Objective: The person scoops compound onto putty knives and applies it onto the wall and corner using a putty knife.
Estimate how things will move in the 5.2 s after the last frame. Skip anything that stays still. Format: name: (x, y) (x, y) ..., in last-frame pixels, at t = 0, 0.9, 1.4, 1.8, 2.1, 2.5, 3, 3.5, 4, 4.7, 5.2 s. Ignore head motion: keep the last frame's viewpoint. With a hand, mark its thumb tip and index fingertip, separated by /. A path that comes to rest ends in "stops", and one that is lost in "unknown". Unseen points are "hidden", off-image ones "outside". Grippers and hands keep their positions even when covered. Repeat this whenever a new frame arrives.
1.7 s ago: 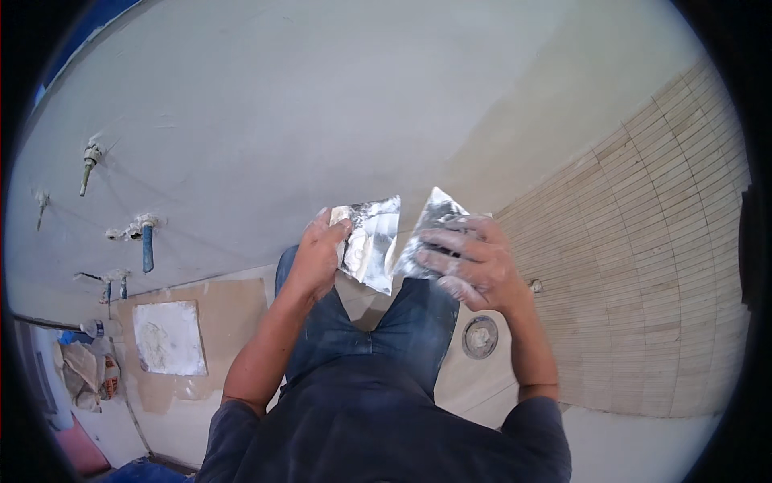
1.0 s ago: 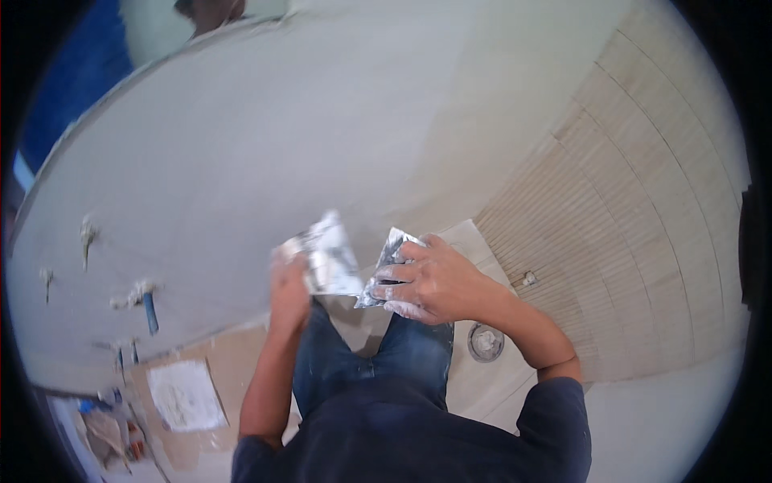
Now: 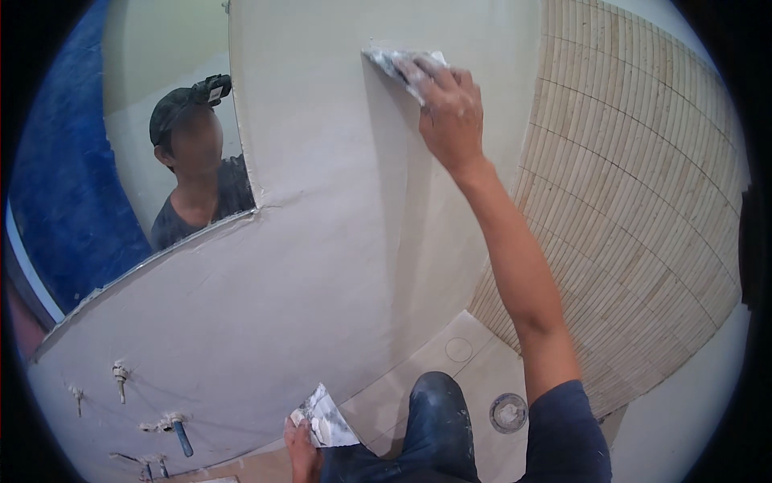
wide metal putty knife: (323, 419) (320, 423) (315, 429) (314, 432) (318, 428) (324, 422) (330, 419) (328, 420) (328, 421) (322, 420) (319, 422)
metal putty knife with dark blade: (407, 69) (398, 97) (404, 263) (369, 349) (401, 327) (395, 279) (399, 97) (402, 105) (404, 112) (396, 324) (444, 164)
left hand: (304, 418)/(304, 407) (303, 423)/(296, 411) (298, 428)/(292, 416) (295, 431)/(291, 417) (301, 427)/(296, 413) (304, 423)/(300, 409) stops
right hand: (426, 91)/(403, 66) (422, 110)/(401, 87) (408, 281)/(396, 258) (370, 354)/(377, 339) (409, 319)/(403, 316) (408, 264)/(397, 262) (391, 56)/(380, 81) outside (426, 130)/(397, 107) (392, 328)/(394, 311) (440, 171)/(448, 168)

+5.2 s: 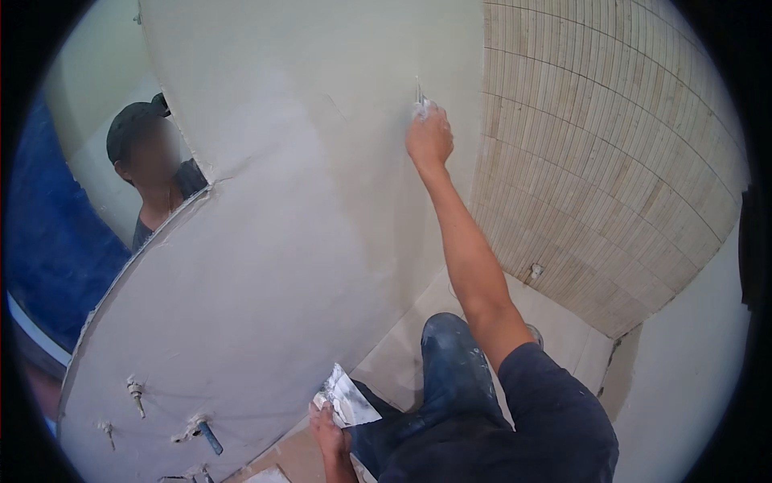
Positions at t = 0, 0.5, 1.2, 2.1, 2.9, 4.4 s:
wide metal putty knife: (345, 400) (345, 400) (345, 400) (344, 404) (353, 351) (328, 386)
metal putty knife with dark blade: (421, 101) (410, 140) (319, 73) (380, 254) (384, 336) (371, 87)
left hand: (328, 401)/(326, 389) (328, 402)/(321, 388) (329, 403)/(323, 391) (327, 407)/(322, 396) (337, 356)/(338, 347) (310, 387)/(305, 375)
right hand: (417, 109)/(425, 105) (408, 148)/(410, 136) (338, 86)/(302, 68) (382, 268)/(368, 258) (406, 341)/(385, 336) (390, 99)/(364, 86)

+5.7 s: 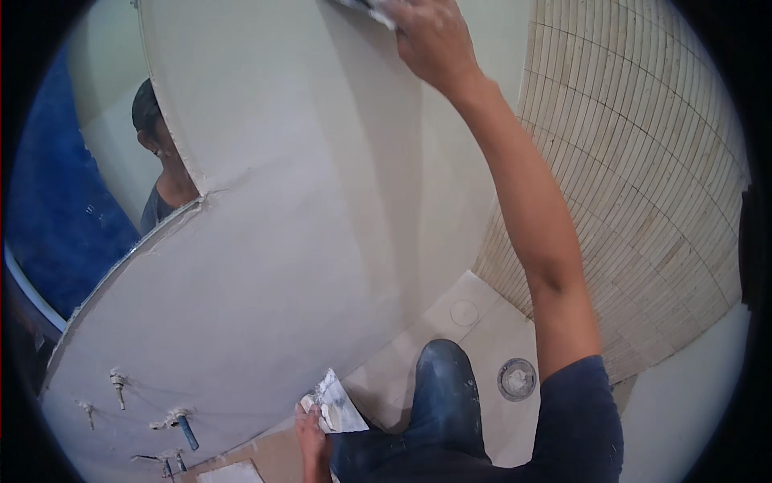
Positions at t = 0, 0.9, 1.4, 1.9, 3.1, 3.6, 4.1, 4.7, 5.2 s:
wide metal putty knife: (334, 406) (332, 407) (335, 405) (345, 399) (349, 385) (344, 380) (333, 382) (341, 380) (343, 375)
metal putty knife with dark blade: (368, 8) (430, 237) (437, 6) outside (407, 284) (402, 320) (374, 387) (384, 359) (387, 359)
left hand: (317, 405)/(312, 390) (315, 407)/(309, 392) (316, 406)/(314, 393) (325, 396)/(325, 391) (324, 392)/(323, 386) (326, 387)/(323, 378) (316, 393)/(312, 383) (325, 388)/(323, 378) (324, 389)/(320, 381)
right hand: (404, 14)/outside (436, 262)/(431, 234) (466, 33)/outside (483, 13)/outside (400, 303)/(404, 287) (425, 318)/(406, 313) (388, 399)/(365, 383) (406, 367)/(395, 362) (408, 368)/(395, 366)

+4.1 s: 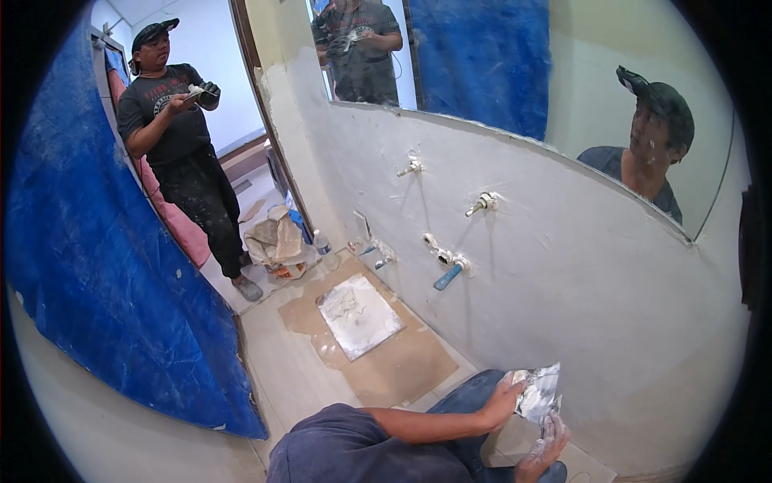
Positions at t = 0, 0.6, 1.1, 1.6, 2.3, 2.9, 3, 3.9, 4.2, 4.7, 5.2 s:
wide metal putty knife: (537, 390) (538, 396) (538, 397) (538, 397) (536, 395) (540, 409) (543, 403) (538, 400) (535, 401) (542, 389) (540, 391)
metal putty knife with dark blade: (549, 425) (563, 426) (562, 429) (563, 432) (556, 431) (536, 450) (535, 451) (548, 412) (522, 418) (567, 433) (565, 434)
left hand: (525, 379)/(530, 372) (528, 385)/(535, 381) (524, 384)/(528, 378) (526, 384)/(532, 380) (525, 381)/(532, 377) (539, 393)/(546, 391) (540, 388)/(548, 385) (560, 384)/(555, 380) (554, 392)/(548, 392) (549, 368)/(548, 368) (541, 372)/(545, 376)
right hand: (540, 440)/(550, 417) (558, 446)/(559, 437) (556, 449)/(555, 438) (558, 452)/(557, 442) (558, 444)/(564, 437) (553, 446)/(554, 436) (553, 444)/(555, 434) (546, 423)/(553, 413) (531, 419)/(531, 412) (558, 441)/(567, 428) (560, 449)/(571, 424)

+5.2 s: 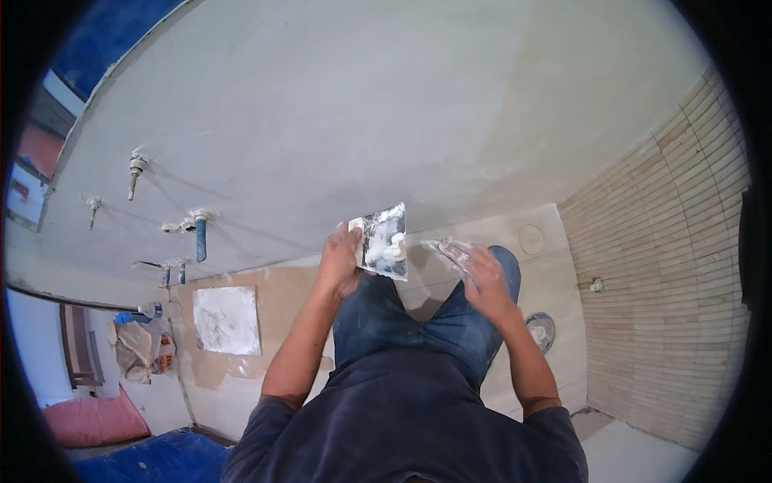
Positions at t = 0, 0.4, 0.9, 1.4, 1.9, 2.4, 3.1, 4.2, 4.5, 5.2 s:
wide metal putty knife: (380, 240) (396, 256) (400, 258) (345, 210) (320, 224) (317, 233) (336, 242) (357, 248) (350, 247) (345, 247)
metal putty knife with dark blade: (451, 252) (447, 268) (434, 249) (521, 213) (568, 166) (551, 157) (569, 163) hidden hidden (601, 94)
left hand: (359, 226)/(368, 223) (379, 229)/(389, 230) (387, 228)/(394, 224) (303, 190)/(305, 170) (299, 209)/(306, 203) (301, 220)/(308, 212) (322, 232)/(333, 226) (338, 239)/(346, 233) (334, 239)/(341, 232) (331, 238)/(338, 232)
right hand: (463, 267)/(445, 242) (472, 289)/(435, 286) (470, 276)/(429, 267) (528, 220)/(523, 209) (574, 172)/(574, 166) (559, 155)/(558, 153) (580, 159)/(578, 155) unknown

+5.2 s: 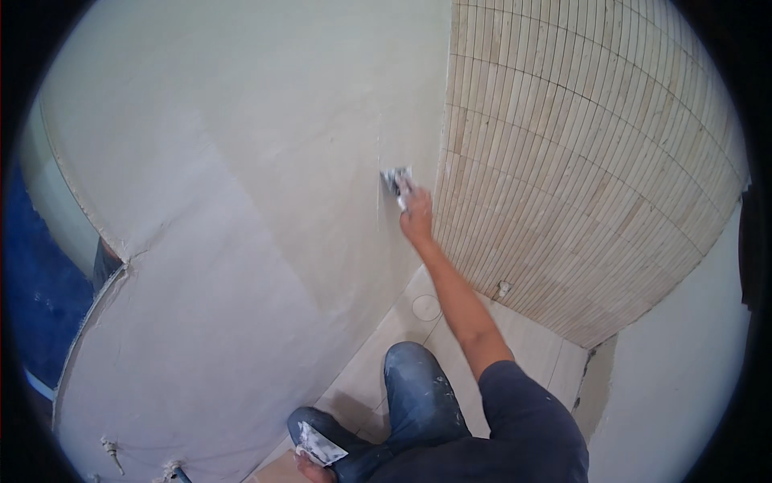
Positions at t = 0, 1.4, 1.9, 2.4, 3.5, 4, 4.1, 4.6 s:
metal putty knife with dark blade: (398, 184) hidden (444, 40) (396, 48) (437, 11) (424, 69) (449, 66) (328, 180)
right hand: (412, 206)/(403, 177) outside (446, 39)/(449, 44) (402, 60)/(397, 43) (435, 15)/(438, 21) (419, 86)/(421, 73) (449, 74)/(451, 70) (361, 177)/(347, 149)

